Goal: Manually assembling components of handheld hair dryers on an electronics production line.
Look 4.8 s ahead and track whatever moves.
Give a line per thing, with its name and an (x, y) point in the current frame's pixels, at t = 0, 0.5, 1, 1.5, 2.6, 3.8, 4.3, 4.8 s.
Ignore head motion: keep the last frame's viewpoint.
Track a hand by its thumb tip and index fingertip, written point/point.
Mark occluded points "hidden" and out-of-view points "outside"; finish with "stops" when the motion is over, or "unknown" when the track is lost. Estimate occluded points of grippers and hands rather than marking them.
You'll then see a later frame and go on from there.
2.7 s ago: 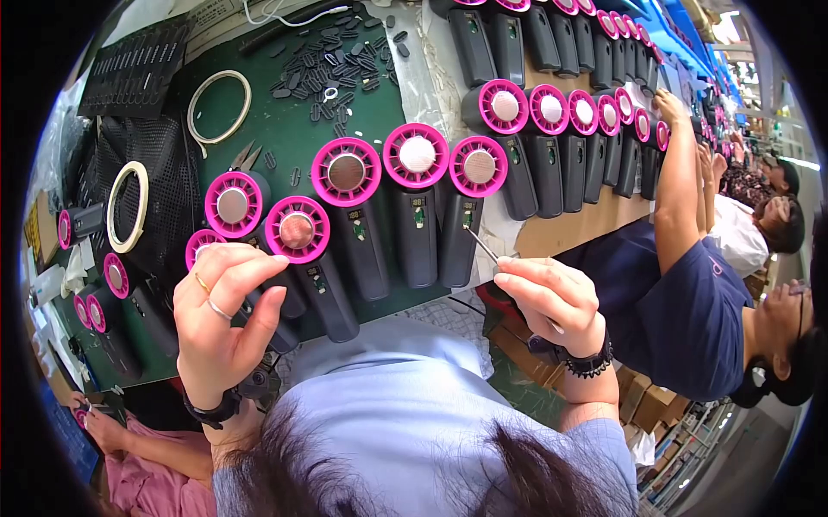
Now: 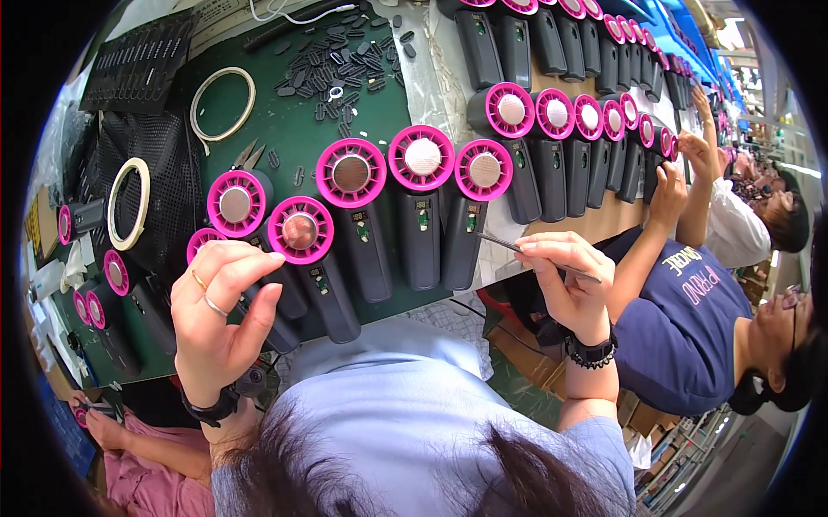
thin metal tweezers: (540, 257) (531, 263) (533, 263) (566, 186) hidden hidden hidden hidden
right hand: (533, 253)/(525, 247) (527, 263)/(519, 259) (530, 261)/(522, 257) (538, 157)/(523, 142) (425, 103)/(420, 94) (310, 89)/(304, 79) (311, 76)/(305, 66) (309, 82)/(306, 72)

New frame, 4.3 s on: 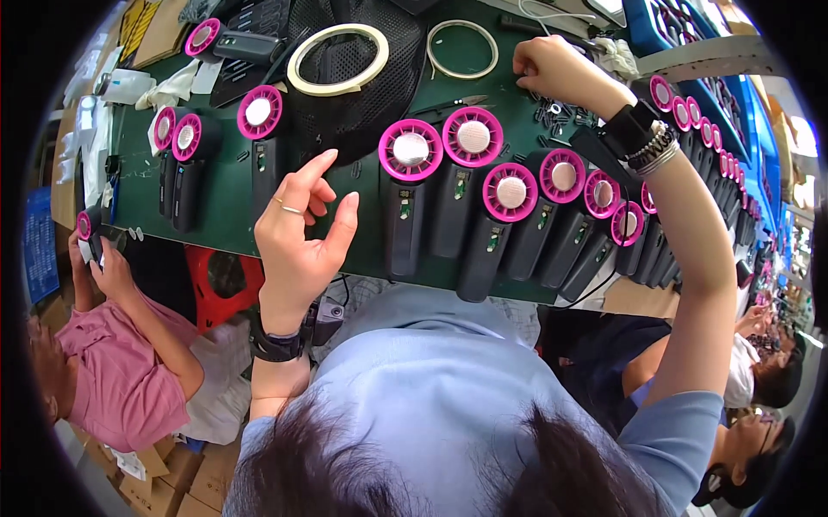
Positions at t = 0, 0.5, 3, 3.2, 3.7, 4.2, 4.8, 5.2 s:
small black oval cover: hidden hidden (445, 228) (421, 229) (401, 207) stops
left hand: (350, 197)/(335, 151) (367, 193)/(368, 148) (432, 247)/(439, 236) (413, 240)/(425, 230) (384, 243)/(384, 222) (390, 244)/(389, 218) (384, 241)/(394, 210) (381, 239)/(391, 210)
right hand: (524, 79)/(523, 68) (519, 81)/(518, 72) (456, 234)/(447, 217) (432, 229)/(425, 211) (417, 204)/(418, 195) (413, 207)/(411, 197) (425, 222)/(402, 201) (443, 224)/(416, 201)

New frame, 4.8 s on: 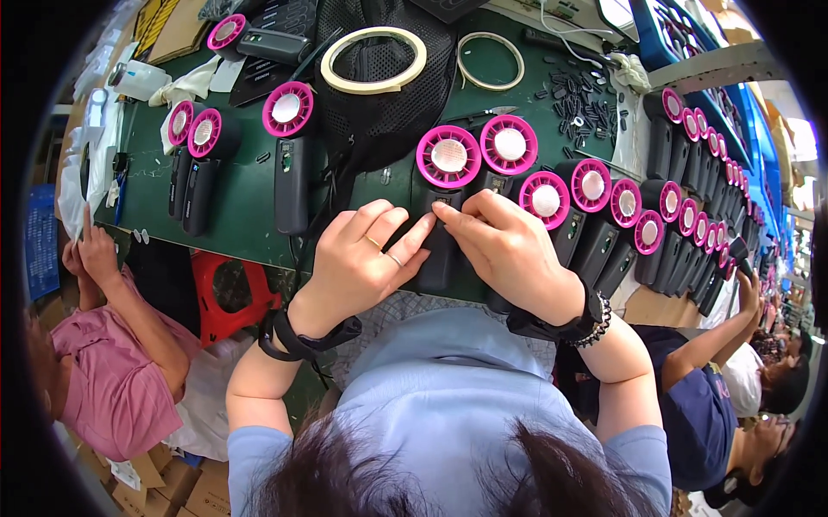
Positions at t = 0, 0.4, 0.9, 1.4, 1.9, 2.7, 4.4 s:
small black oval cover: hidden hidden hidden hidden hidden (443, 212) (491, 193)
left hand: (415, 250)/(428, 217) (411, 247)/(425, 216) (412, 246)/(426, 215) (396, 222)/(399, 195) (392, 184)/(379, 176) (430, 206)/(437, 206) unknown
right hand: (458, 230)/(438, 207) (477, 232)/(452, 207) (466, 238)/(444, 208) (599, 141)/(589, 119) (588, 151)/(578, 130) (556, 244)/(545, 226) (502, 197)/(503, 189)

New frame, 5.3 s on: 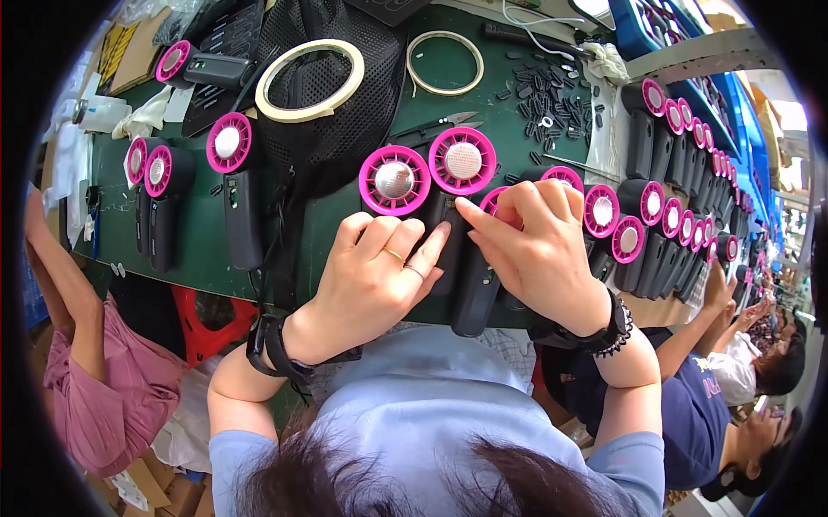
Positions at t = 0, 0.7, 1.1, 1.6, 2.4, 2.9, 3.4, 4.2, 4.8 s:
left hand: (424, 271)/(442, 230) (424, 267)/(443, 231) (420, 269)/(431, 224) (416, 268)/(430, 222) (417, 266)/(434, 223) (426, 266)/(435, 225) (420, 268)/(423, 231) (427, 277)/(432, 245) (458, 277)/(466, 246)
right hand: (483, 239)/(462, 205) (483, 233)/(465, 200) (477, 248)/(466, 223) (485, 252)/(469, 226) (480, 256)/(466, 219) (530, 153)/(522, 137) (496, 164)/(497, 151) (508, 150)/(505, 139) (531, 153)/(512, 144)

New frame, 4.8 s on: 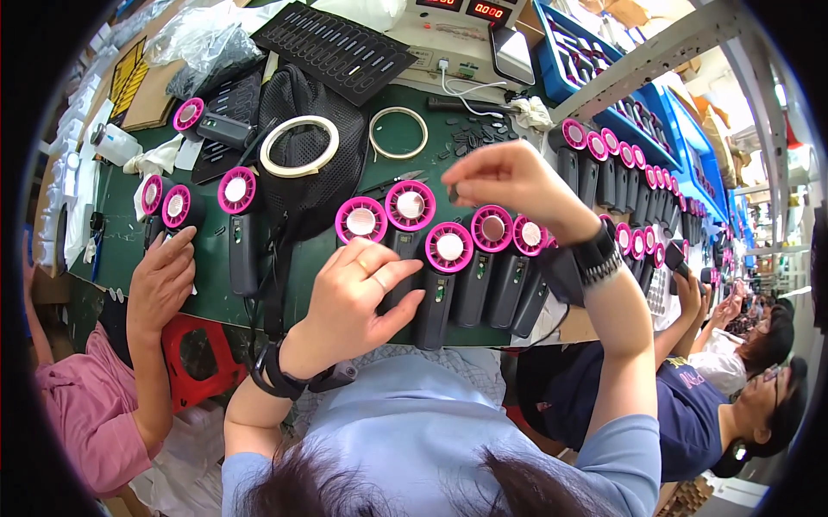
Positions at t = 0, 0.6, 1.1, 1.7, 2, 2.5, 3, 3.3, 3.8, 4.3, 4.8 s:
small black oval cover: (453, 193) (464, 258) (454, 272) (447, 288) (439, 290) stops
left hand: (413, 292)/(416, 264) (459, 275)/(454, 272) (450, 280)/(445, 275) (414, 338)/(434, 318) (416, 341)/(439, 318) (416, 339)/(437, 317) (414, 338)/(435, 318) (409, 331)/(428, 308) (407, 324)/(425, 299) (407, 320)/(428, 298) (404, 318)/(423, 297)
right hand: (461, 192)/(447, 188) (474, 254)/(458, 241) (462, 282)/(451, 263) (457, 293)/(449, 283) (449, 294)/(443, 285) (446, 294)/(443, 286) (441, 303)/(438, 288) (440, 301)/(440, 287) (443, 300)/(443, 289) (456, 313)/(452, 295) (449, 317)/(443, 294)

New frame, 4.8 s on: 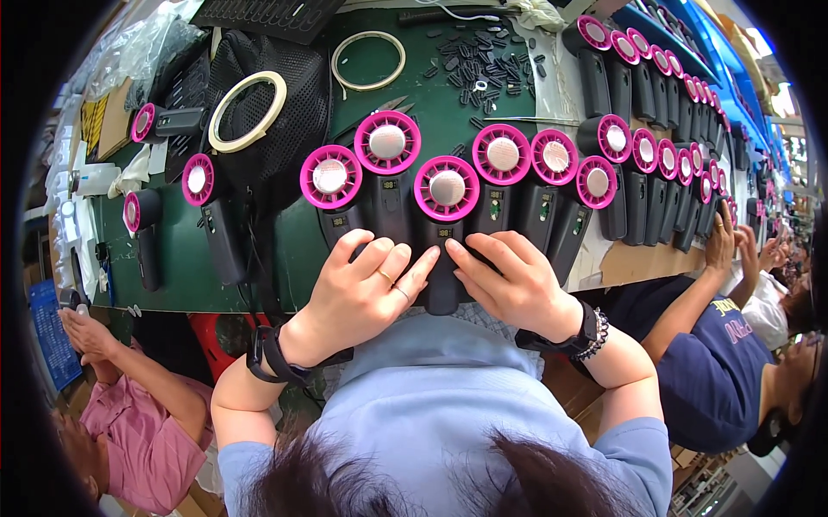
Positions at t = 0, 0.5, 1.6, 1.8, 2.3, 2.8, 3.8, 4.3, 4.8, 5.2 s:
small black oval cover: (444, 242) (443, 243) (440, 225) (440, 225) (440, 225) (440, 225) (440, 225) (440, 225) hidden hidden
small black oval cover: hidden hidden hidden hidden hidden hidden (505, 260) (490, 266) (512, 210) (493, 209)
left hand: (410, 278)/(429, 252) (414, 275)/(428, 250) (432, 302)/(453, 278) (432, 301)/(448, 277) (442, 285)/(457, 257) (445, 272)/(459, 243) (495, 291)/(484, 277) (470, 281)/(466, 278) (482, 282)/(490, 249) (472, 278)/(485, 242)
right hand: (465, 270)/(451, 245) (465, 269)/(449, 248) (473, 106)/(457, 94) (472, 109)/(458, 102) (482, 90)/(467, 82) (467, 115)/(457, 105) (533, 275)/(512, 267) (504, 279)/(497, 263) (518, 220)/(516, 208) (503, 211)/(501, 204)

